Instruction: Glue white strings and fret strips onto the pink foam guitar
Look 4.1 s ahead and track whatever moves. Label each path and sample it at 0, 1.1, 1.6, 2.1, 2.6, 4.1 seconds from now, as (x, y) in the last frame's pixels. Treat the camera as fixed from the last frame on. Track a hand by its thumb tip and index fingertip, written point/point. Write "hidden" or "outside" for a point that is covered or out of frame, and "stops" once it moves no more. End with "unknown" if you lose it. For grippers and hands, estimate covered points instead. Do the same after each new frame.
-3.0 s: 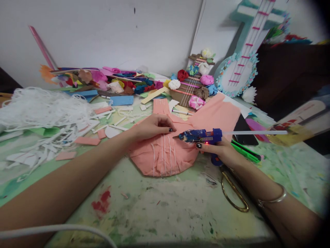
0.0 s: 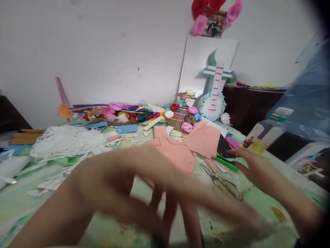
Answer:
pink foam guitar with white strings: (173, 152) (167, 159) (170, 155) (165, 135) (175, 129) (160, 122)
left hand: (169, 203)/(188, 177) (156, 140)/(153, 137) (158, 134)/(155, 125) (148, 120)/(143, 110) (162, 124)/(154, 107) (152, 116)/(143, 103)
right hand: (235, 161)/(228, 156) (191, 143)/(189, 144) (186, 143)/(190, 148) (196, 134)/(194, 136) (190, 137)/(191, 137) (268, 128)/(258, 120)

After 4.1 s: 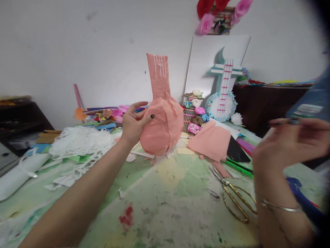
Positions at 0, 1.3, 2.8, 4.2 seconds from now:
pink foam guitar with white strings: (162, 121) (165, 122) (163, 126) (170, 123)
left hand: (155, 116)/(147, 104) (159, 117)/(151, 105) (156, 116)/(147, 110) (164, 122)/(155, 114)
right hand: (287, 126)/(273, 118) (263, 120)/(276, 120) (181, 146)/(179, 143) (166, 138)/(161, 140)

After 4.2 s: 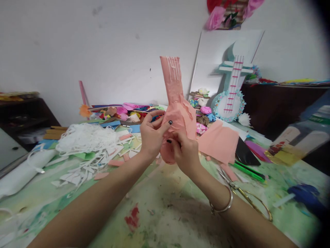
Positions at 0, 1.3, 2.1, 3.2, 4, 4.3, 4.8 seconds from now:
pink foam guitar with white strings: (179, 123) (181, 129) (185, 129) (185, 126) (173, 131) (165, 121) (165, 117)
left hand: (172, 122)/(164, 113) (179, 126)/(172, 116) (180, 132)/(178, 119) (176, 126)/(177, 120) (166, 126)/(164, 119) (155, 118)/(151, 111) (154, 116)/(151, 110)
right hand: (174, 139)/(169, 141) (192, 125)/(190, 126) (193, 120)/(195, 123) (184, 132)/(187, 142) (255, 106)/(256, 107) (184, 137)/(185, 134) (173, 140)/(174, 151)

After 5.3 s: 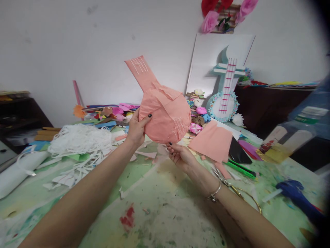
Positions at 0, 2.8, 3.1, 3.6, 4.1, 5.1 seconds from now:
pink foam guitar with white strings: (164, 112) (157, 109) (155, 112) (164, 121) (161, 131) (165, 137)
left hand: (153, 116)/(149, 106) (145, 112)/(142, 103) (149, 112)/(145, 103) (170, 126)/(165, 110) (146, 134)/(142, 128) (151, 143)/(149, 134)

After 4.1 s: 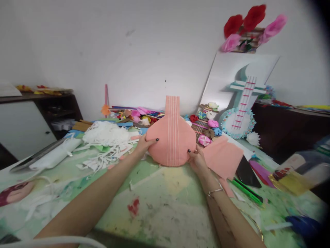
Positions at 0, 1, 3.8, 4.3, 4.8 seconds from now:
pink foam guitar with white strings: (171, 138) (173, 144) hidden (184, 189) (172, 184)
thin white foam strip: hidden hidden (141, 139) (164, 150) (149, 136)
left hand: (158, 139)/(155, 133) (161, 148)/(160, 139) (137, 140)/(137, 142) (162, 151)/(162, 154) (147, 137)/(151, 136)
right hand: (187, 151)/(190, 142) (194, 147)/(194, 142) unknown

